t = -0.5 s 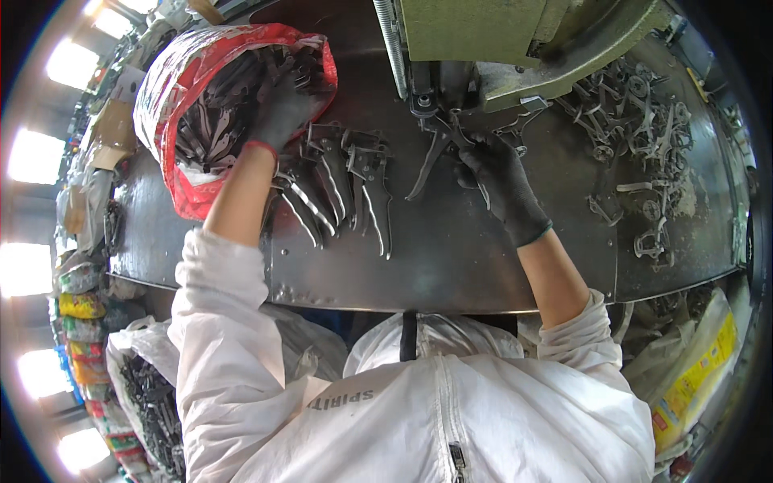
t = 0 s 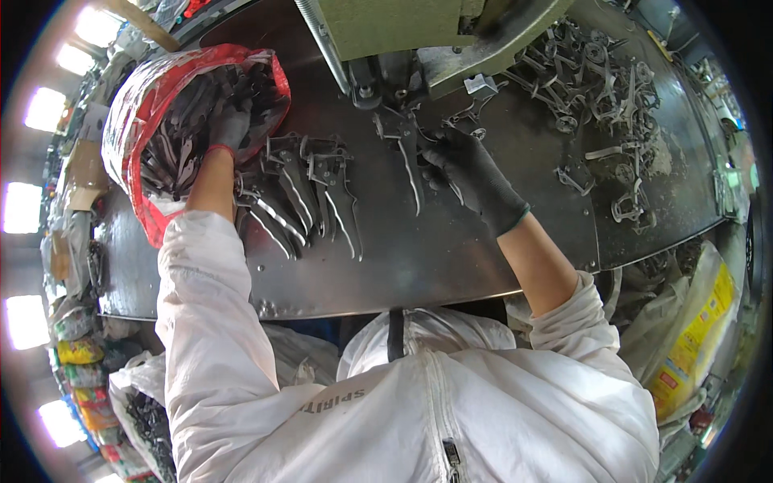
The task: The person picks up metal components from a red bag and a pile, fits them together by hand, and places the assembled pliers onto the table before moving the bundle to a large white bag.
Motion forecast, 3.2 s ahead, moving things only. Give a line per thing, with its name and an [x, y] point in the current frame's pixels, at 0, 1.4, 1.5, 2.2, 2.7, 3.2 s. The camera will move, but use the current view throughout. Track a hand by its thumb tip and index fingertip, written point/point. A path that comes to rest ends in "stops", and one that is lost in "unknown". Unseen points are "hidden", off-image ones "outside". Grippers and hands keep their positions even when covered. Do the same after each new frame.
assembled metal pliers: [406, 140] [361, 180] stops
dark plier handle piece: hidden [371, 140] [377, 135] [390, 125] [398, 143] [392, 148]
silver plier frame piece: [469, 118] [485, 141] [472, 123] [425, 127] [420, 134] [415, 140]
left hand: [248, 102]/[232, 86] [372, 136]/[376, 143] [372, 134]/[375, 137] [392, 134]/[400, 135] [312, 128]/[305, 122] [189, 181]/[185, 164]
right hand: [426, 149]/[417, 142] [479, 177]/[486, 153] [470, 144]/[475, 133] [431, 139]/[423, 128] [433, 147]/[428, 137] [426, 152]/[421, 137]

